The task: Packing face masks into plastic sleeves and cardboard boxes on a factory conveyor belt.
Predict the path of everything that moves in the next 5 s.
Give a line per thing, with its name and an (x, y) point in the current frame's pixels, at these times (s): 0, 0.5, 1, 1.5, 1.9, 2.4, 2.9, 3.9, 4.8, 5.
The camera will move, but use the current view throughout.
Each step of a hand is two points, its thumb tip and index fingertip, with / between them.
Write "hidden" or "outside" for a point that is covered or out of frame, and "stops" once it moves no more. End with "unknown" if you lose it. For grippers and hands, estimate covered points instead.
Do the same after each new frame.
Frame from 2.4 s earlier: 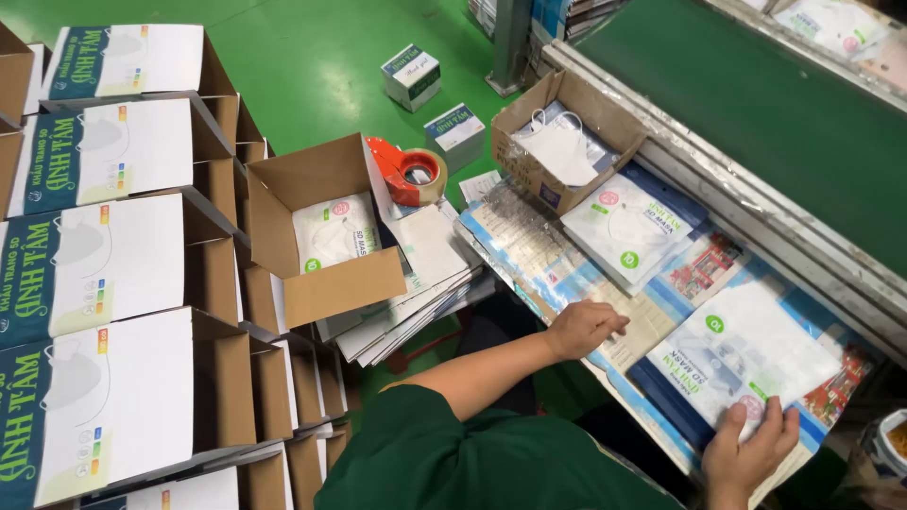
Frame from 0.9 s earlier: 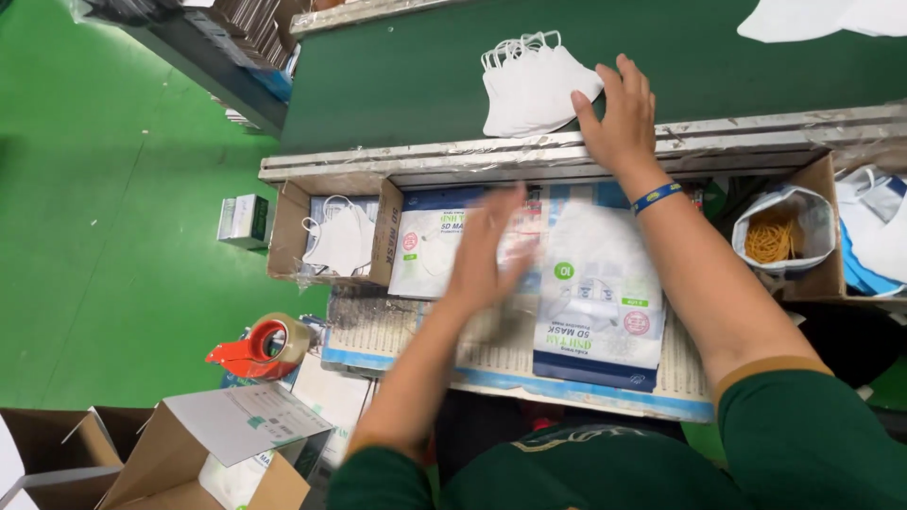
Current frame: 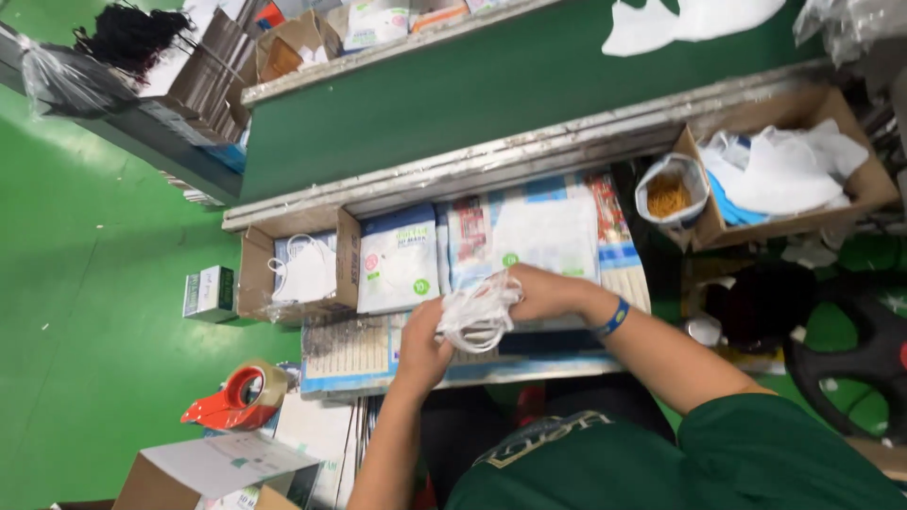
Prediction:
stack of white face masks: (478, 312) (450, 380) (474, 417) (565, 454) (567, 451) (506, 410) (477, 377) hidden hidden hidden
white and blue plastic mask pouch: (546, 248) (546, 248) (546, 248) (546, 248) (555, 301) (541, 330) (529, 339) (550, 435) (531, 370) (529, 353)
left hand: (461, 328)/(455, 297) (454, 371)/(435, 341) (448, 403)/(437, 369) (553, 452)/(550, 437) (558, 462)/(559, 449) (490, 396)/(499, 369) (485, 381)/(489, 357) (516, 435)/(498, 394) (513, 418)/(506, 395) (497, 390)/(494, 373)
right hand: (493, 325)/(470, 303) (461, 367)/(464, 351) (511, 402)/(495, 387) (557, 384)/(548, 365) (556, 368)/(549, 351) (515, 364)/(506, 350) (499, 399)/(487, 355) (539, 414)/(527, 411) (550, 404)/(542, 377) (560, 392)/(552, 372)

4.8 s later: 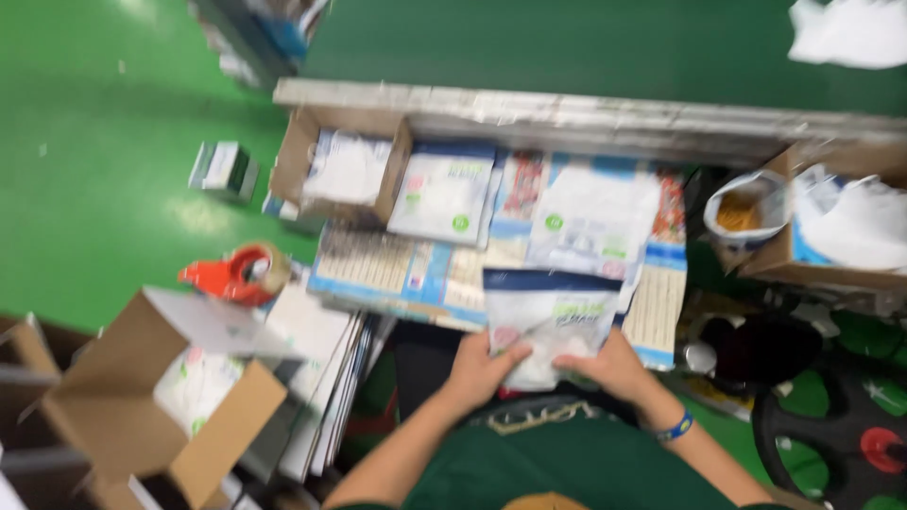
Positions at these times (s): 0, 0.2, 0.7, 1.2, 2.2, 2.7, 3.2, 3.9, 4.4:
stack of white face masks: (850, 31) (850, 31) (850, 31) (850, 31) (850, 31) (850, 31) (850, 31) (765, 47) (713, 56)
white and blue plastic mask pouch: (550, 326) (550, 310) (440, 200) stops
left hand: (524, 359)/(522, 339) (516, 330)/(516, 317) (478, 223)/(459, 187) (442, 287)/(427, 267) (439, 295)/(434, 288) (437, 298)/(434, 291) (436, 297)/(432, 289) (437, 299)/(434, 289) (441, 299)/(440, 289)
right hand: (560, 359)/(559, 334) (573, 352)/(569, 333) (621, 293)/(645, 271) (604, 295)/(644, 265) (594, 324)/(595, 270) outside outside outside (687, 76)/(721, 53)

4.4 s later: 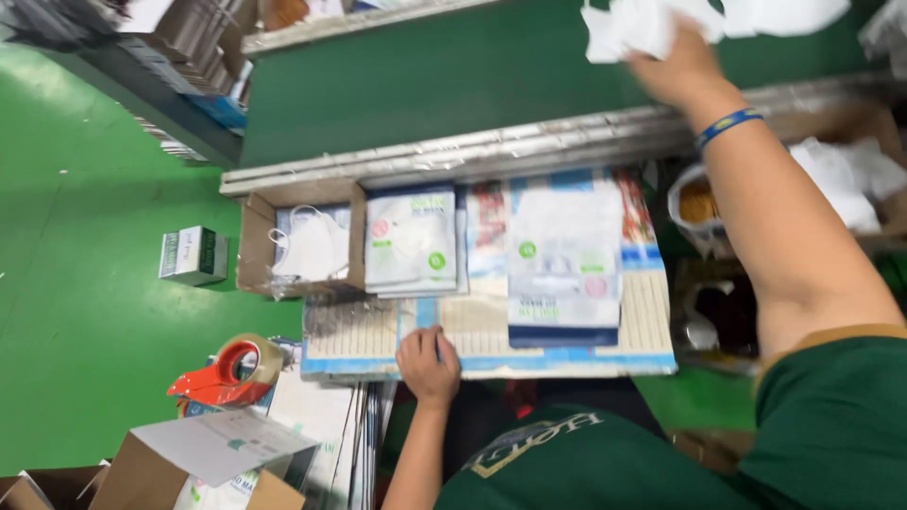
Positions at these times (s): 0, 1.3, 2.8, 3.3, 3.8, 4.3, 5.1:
stack of white face masks: (645, 28) (492, 192) (501, 429) (577, 387) (583, 394) (546, 358) hidden
white and blue plastic mask pouch: (564, 266) (564, 266) (564, 266) (564, 266) (564, 260) (567, 299) (547, 378)
left hand: (439, 336)/(436, 327) (495, 230)/(414, 177) (452, 422)/(458, 389) (568, 400)/(567, 372) (567, 409)/(576, 388) (522, 364)/(528, 334) (544, 383)/(553, 372)
right hand: (624, 57)/(652, 24) (521, 220)/(506, 170) (549, 342)/(540, 332) (570, 336)/(567, 325) (550, 320)/(535, 305) (560, 331)/(548, 317) (555, 443)/(516, 417)

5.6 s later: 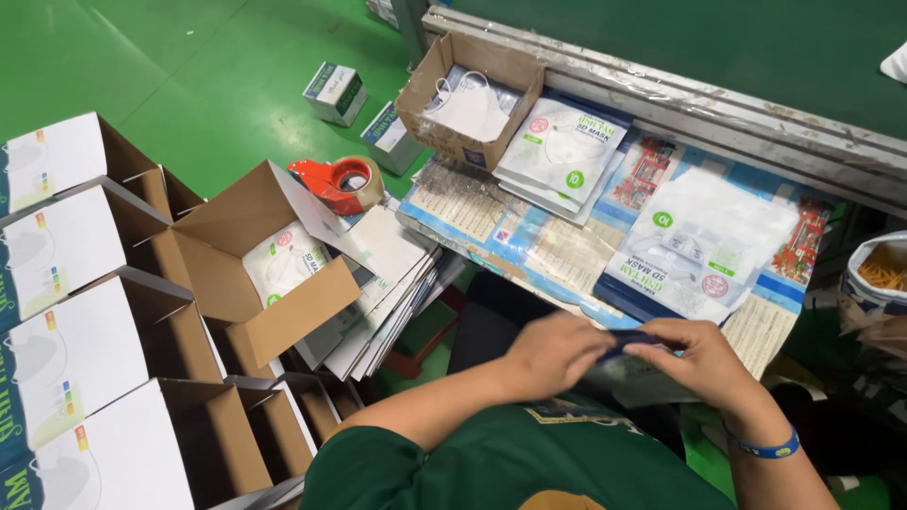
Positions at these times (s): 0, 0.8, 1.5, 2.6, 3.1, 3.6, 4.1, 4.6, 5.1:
white and blue plastic mask pouch: (631, 366) (580, 145) stops
left hand: (598, 359)/(610, 343) (538, 244)/(526, 209) (537, 229)/(534, 210) (540, 227)/(526, 243) (535, 224)/(523, 237) (536, 224)/(529, 235) (529, 224)/(526, 236) (537, 230)/(543, 228) (526, 227)/(516, 245)
right hand: (631, 358)/(631, 349) (634, 112)/(636, 124) (743, 299)/(784, 283) (737, 288)/(769, 271) (732, 286)/(764, 271) (739, 295)/(773, 280) (743, 295)/(778, 279) (744, 298)/(774, 282) (750, 302)/(775, 286)

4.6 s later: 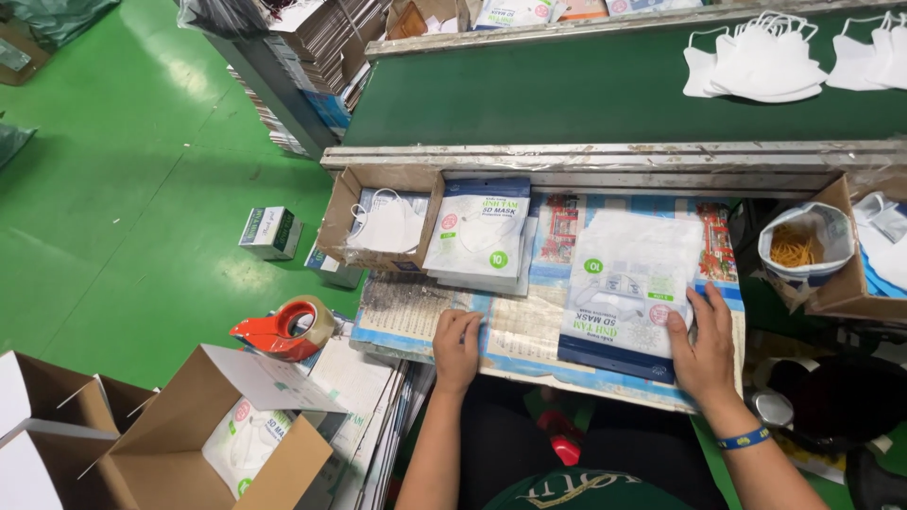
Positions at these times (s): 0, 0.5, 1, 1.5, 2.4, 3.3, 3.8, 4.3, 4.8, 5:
stack of white face masks: (755, 64) (755, 64) (755, 64) (703, 69) (646, 93) (509, 366) (506, 418) (608, 440) (609, 454) (597, 439)
white and blue plastic mask pouch: (631, 293) (631, 293) (631, 293) (631, 293) (631, 293) (631, 293) (631, 293) (631, 293) (643, 313) (638, 328)
left hand: (473, 320)/(477, 315) (463, 318)/(461, 337) (488, 322)/(476, 299) (500, 319)/(494, 303) (641, 109)/(602, 75) (504, 352)/(488, 320) (495, 386)/(508, 375) (599, 456)/(603, 444) (601, 464)/(605, 457) (568, 436)/(589, 418)
right hand: (671, 317)/(689, 292) (678, 318)/(692, 296) (727, 141)/(773, 100) (717, 89)/(744, 89) (656, 106)/(684, 81) (517, 354)/(522, 329) (629, 356)/(624, 348) (623, 391)/(621, 372) (621, 379)/(617, 361) (616, 367)/(603, 356)

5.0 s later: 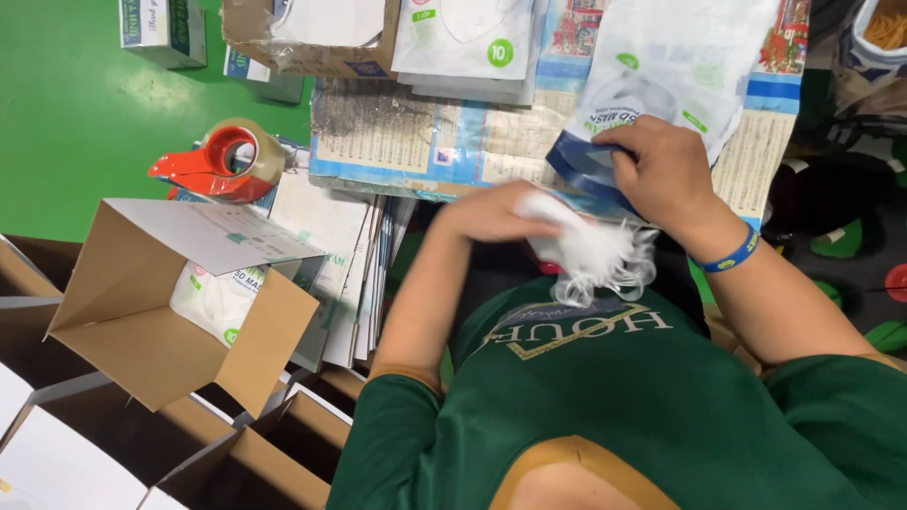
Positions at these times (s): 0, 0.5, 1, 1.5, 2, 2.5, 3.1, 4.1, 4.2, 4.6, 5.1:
stack of white face masks: (592, 251) (536, 175) (546, 187) (527, 165) (534, 159) hidden hidden hidden hidden hidden hidden
white and blue plastic mask pouch: (652, 99) (658, 137) (620, 115) (650, 109) (619, 106) (614, 262) (508, 152) hidden hidden hidden hidden
stack of filled mask pouches: (466, 44) (466, 44) (466, 44) (466, 44) (466, 44) (466, 44) (466, 44) (482, 46) (463, 70) (305, 289) (174, 304)
left hand: (554, 244)/(578, 219) (538, 145)/(539, 134) (511, 167)/(527, 129) (531, 147)/(540, 135) (538, 147)/(554, 128) (588, 278)/(595, 266) (468, 85)/(454, 92) (464, 113)/(368, 5) (450, 137)/(404, 77) (288, 314)/(248, 256) (147, 330)/(133, 276)
right hand: (616, 156)/(601, 143) (562, 182)/(556, 136) (594, 138)/(586, 115) (556, 179)/(558, 125) (550, 190)/(547, 133) (589, 275)/(563, 240) (536, 61)/(539, 65) (504, 103)/(485, 24) (494, 131)/(466, 43) (378, 364)/(262, 251) (452, 232)/(430, 224)

